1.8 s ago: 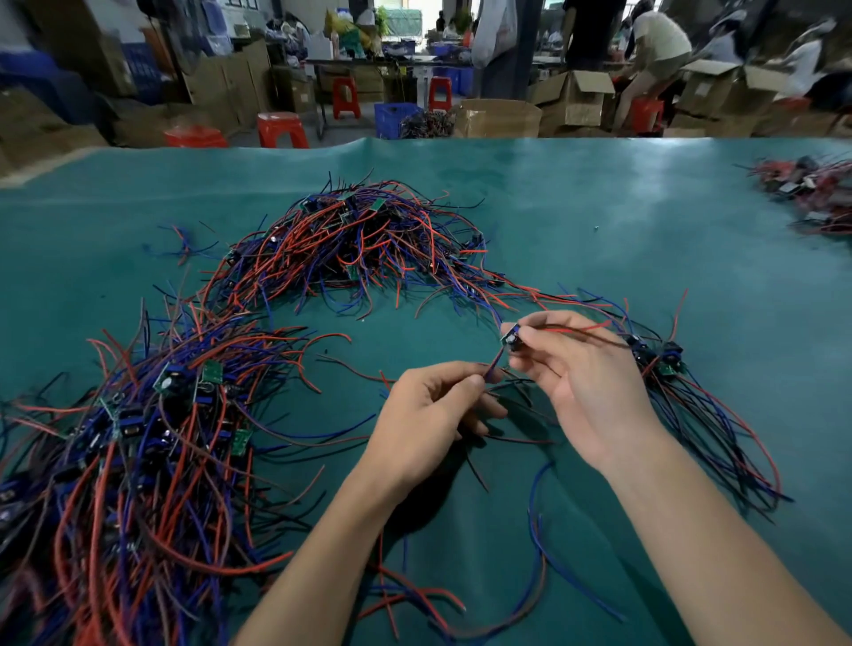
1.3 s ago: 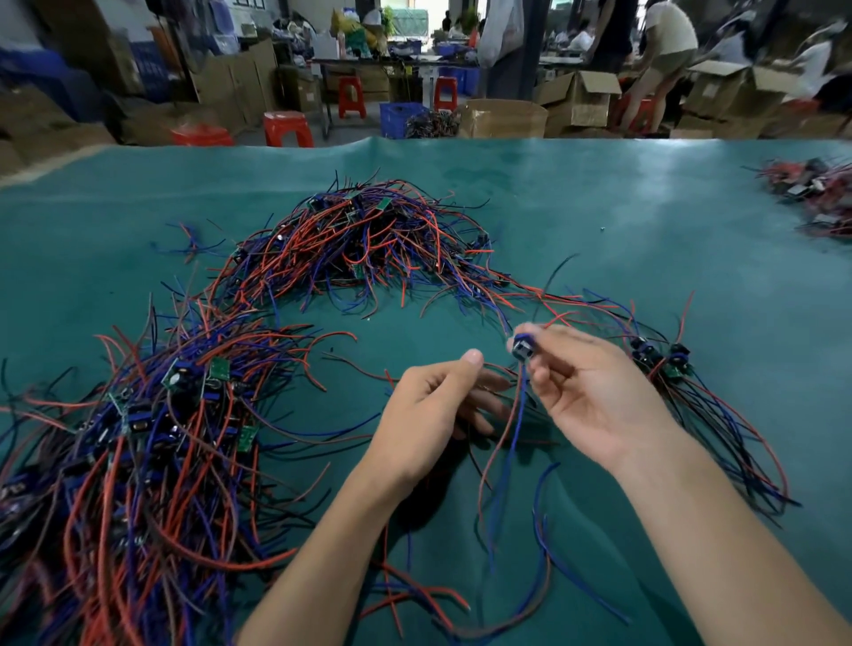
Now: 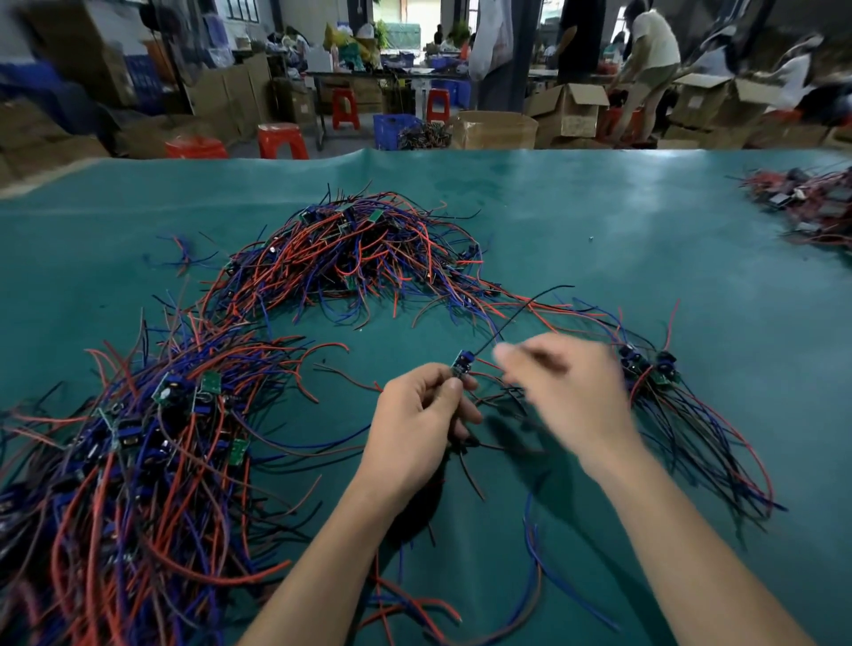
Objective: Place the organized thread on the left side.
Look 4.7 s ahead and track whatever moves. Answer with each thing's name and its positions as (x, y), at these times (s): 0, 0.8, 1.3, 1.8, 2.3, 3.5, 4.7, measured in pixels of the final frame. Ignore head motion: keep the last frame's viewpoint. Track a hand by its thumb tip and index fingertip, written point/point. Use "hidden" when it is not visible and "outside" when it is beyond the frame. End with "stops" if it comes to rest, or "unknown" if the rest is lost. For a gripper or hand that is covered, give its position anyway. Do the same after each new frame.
small circuit board with colored wires: (462, 362) (599, 275) (171, 354) hidden hidden hidden hidden
small circuit board with colored wires: hidden hidden hidden hidden (483, 339) (453, 369) (496, 395)
left hand: (452, 382)/(473, 395) (482, 401)/(492, 426) (479, 407)/(493, 416) (473, 397)/(482, 413) (448, 364)/(463, 365) (437, 363)/(459, 360) (488, 401)/(495, 403)
right hand: (503, 347)/(504, 365) (597, 270)/(614, 260) (179, 305)/(204, 290) (491, 316)/(474, 322) (490, 358)/(483, 354) (469, 379)/(472, 389) (549, 318)/(549, 328)

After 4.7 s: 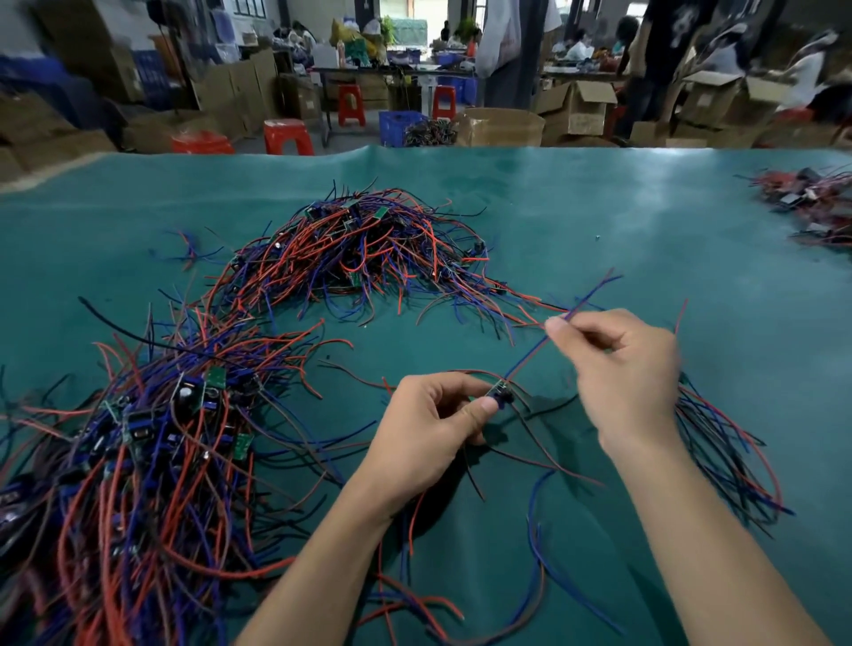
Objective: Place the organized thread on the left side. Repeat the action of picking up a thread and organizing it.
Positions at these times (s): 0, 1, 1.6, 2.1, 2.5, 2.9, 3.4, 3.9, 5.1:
small circuit board with colored wires: (501, 394) (607, 290) (147, 389) hidden hidden hidden hidden hidden hidden
small circuit board with colored wires: hidden hidden hidden hidden (510, 335) (498, 278) (445, 344) (464, 350) (482, 372)
left hand: (492, 400)/(499, 402) (486, 397)/(483, 414) (468, 403)/(479, 410) (468, 392)/(477, 383) (469, 395)/(475, 385) (467, 395)/(476, 385) (434, 351)/(464, 382) (467, 383)/(478, 382) (478, 388)/(489, 395)
right hand: (555, 317)/(555, 327) (606, 282)/(596, 289) (230, 266)/(291, 295) (497, 305)/(488, 301) (491, 336)/(501, 335) (498, 275)/(504, 275) (467, 386)/(478, 393) (475, 358)/(482, 379) (480, 334)/(506, 384)

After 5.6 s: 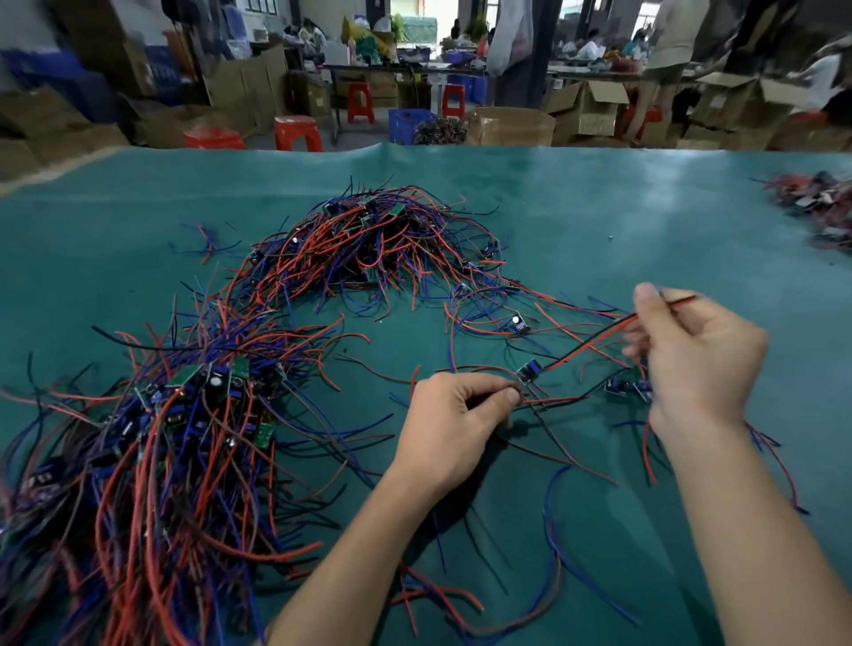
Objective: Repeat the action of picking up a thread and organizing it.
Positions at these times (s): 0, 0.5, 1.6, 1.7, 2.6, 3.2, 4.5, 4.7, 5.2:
small circuit board with colored wires: (528, 372) (493, 345) (186, 375) stops
small circuit board with colored wires: hidden hidden hidden hidden (472, 375) (472, 373) (498, 363) (491, 360) (507, 371)
left hand: (511, 392)/(514, 413) (492, 374)/(504, 395) unknown
right hand: (647, 287)/(641, 300) (483, 353)/(485, 357) (337, 315)/(367, 344) (432, 336)/(439, 353) (483, 385)/(470, 349) (471, 360)/(479, 355) (498, 340)/(498, 335) (489, 339)/(477, 352) (528, 314)/(532, 335)

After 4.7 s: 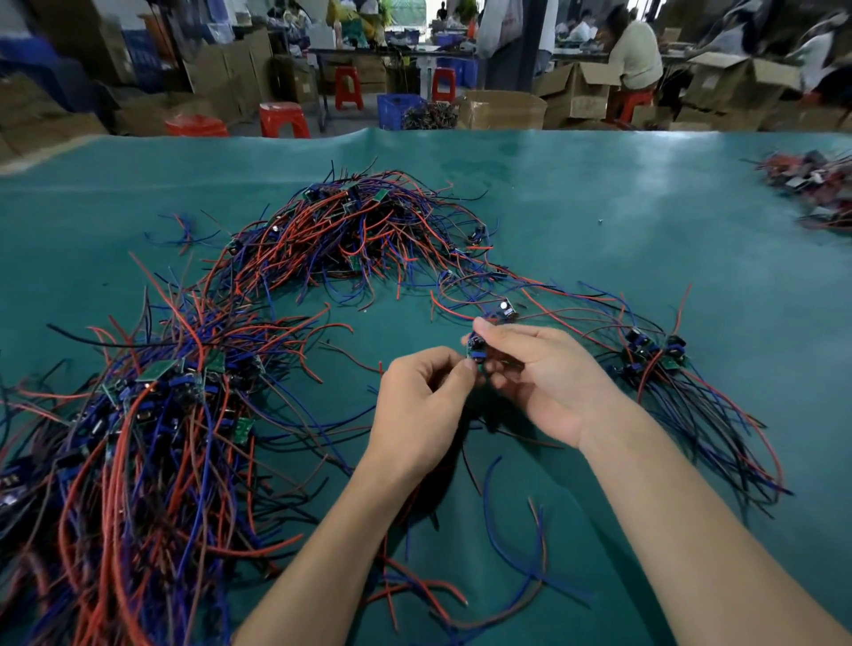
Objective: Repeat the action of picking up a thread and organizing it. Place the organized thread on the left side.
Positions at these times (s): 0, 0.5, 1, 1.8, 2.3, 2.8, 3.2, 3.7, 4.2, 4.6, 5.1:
small circuit board with colored wires: (477, 348) (493, 359) (467, 340) (665, 217) (263, 191) (440, 255) hidden hidden hidden hidden hidden
small circuit board with colored wires: (506, 309) (506, 309) (506, 309) (506, 309) (506, 309) (506, 309) (506, 309) (571, 246) (473, 349) (476, 352) (469, 362)
left hand: (468, 358)/(476, 390) (480, 365)/(488, 395) (450, 350)/(470, 369) (467, 367)/(490, 379) unknown
right hand: (474, 327)/(463, 339) (514, 300)/(519, 321) (603, 273)/(573, 302) (643, 213)/(644, 224) (211, 198)/(238, 233) (417, 274)/(438, 297) (507, 310)/(510, 294) (572, 230)/(577, 231) (478, 343)/(472, 340) (476, 338)/(476, 340) (472, 349)/(458, 341)

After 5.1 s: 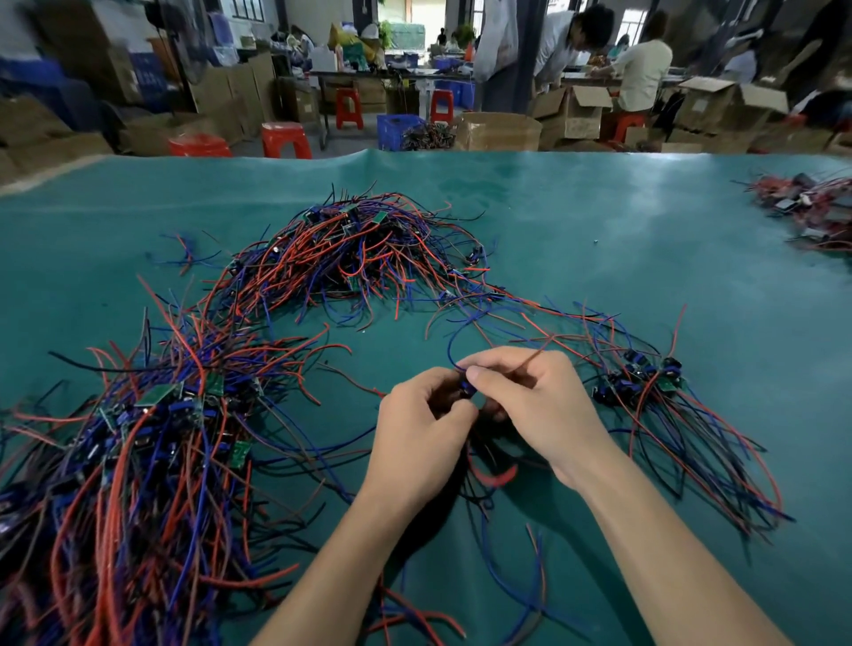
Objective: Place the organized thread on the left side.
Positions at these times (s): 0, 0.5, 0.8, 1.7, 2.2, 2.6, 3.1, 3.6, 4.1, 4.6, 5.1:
small circuit board with colored wires: (466, 385) (480, 374) (478, 370) (455, 361) (540, 327) (556, 207) (153, 398) stops
small circuit board with colored wires: hidden hidden hidden hidden hidden hidden hidden hidden hidden (521, 298) (586, 279)
left hand: (466, 406)/(485, 388) (461, 394)/(477, 403) (464, 381)/(475, 393) (438, 364)/(449, 378) (474, 385)/(482, 412) (483, 393)/(486, 416) (479, 395)/(484, 407) (477, 398)/(484, 404) (475, 398)/(483, 406) (465, 398)/(477, 374) (450, 394)/(471, 381)
right hand: (469, 372)/(455, 365) (490, 349)/(494, 353) (488, 353)/(483, 359) (600, 315)/(598, 328) (524, 326)/(524, 349) (559, 170)/(547, 214) (403, 297)/(398, 296) (500, 315)/(484, 298) (506, 293)/(500, 294) (525, 324)/(517, 317) (569, 340)/(578, 288)

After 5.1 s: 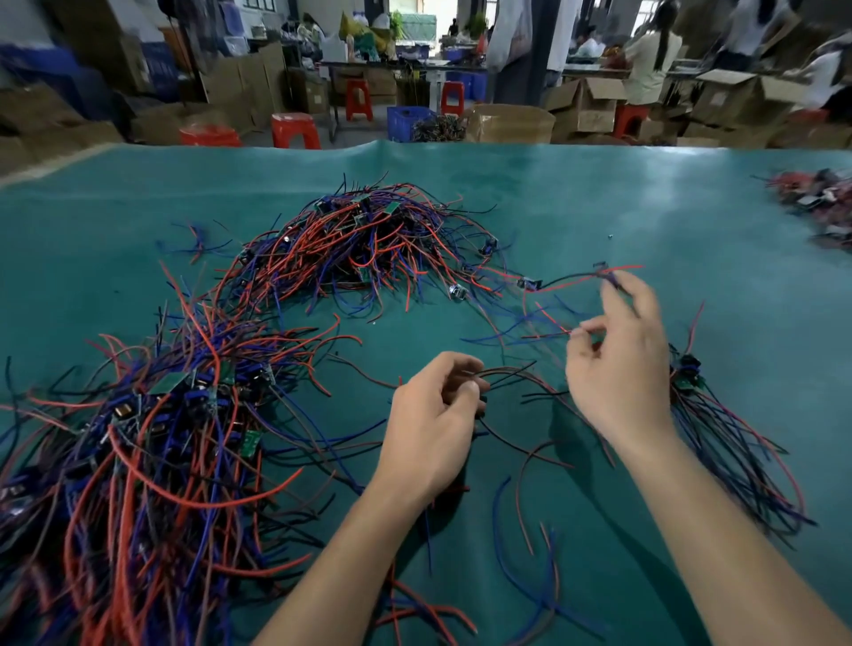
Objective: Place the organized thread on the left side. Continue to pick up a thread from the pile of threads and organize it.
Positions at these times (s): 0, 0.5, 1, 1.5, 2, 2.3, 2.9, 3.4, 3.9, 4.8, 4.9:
small circuit board with colored wires: (604, 273) (576, 288) (437, 347) (477, 362) (488, 361) (501, 368) (477, 351) (621, 236) (292, 361) stops
small circuit board with colored wires: (457, 292) (457, 292) (457, 292) (457, 292) (457, 292) (457, 292) (457, 292) (457, 292) (488, 286) (567, 272) (529, 328)
left hand: (463, 387)/(485, 375) (465, 371)/(463, 345) (438, 344)/(458, 363) (477, 376)/(491, 367) (480, 379)/(484, 404) (490, 389)/(487, 413) (469, 368)/(481, 386) (491, 385)/(502, 405) (490, 389)/(501, 404) (470, 363)/(492, 381) (458, 347)/(491, 384)
right hand: (585, 335)/(596, 281) (541, 335)/(550, 300) (485, 462)/(436, 399) (477, 358)/(468, 359) (501, 342)/(503, 347) (586, 302)/(591, 312) (477, 346)/(479, 354) (630, 224)/(636, 241) (431, 273)/(411, 269) (572, 266)/(549, 263) (529, 323)/(508, 319)

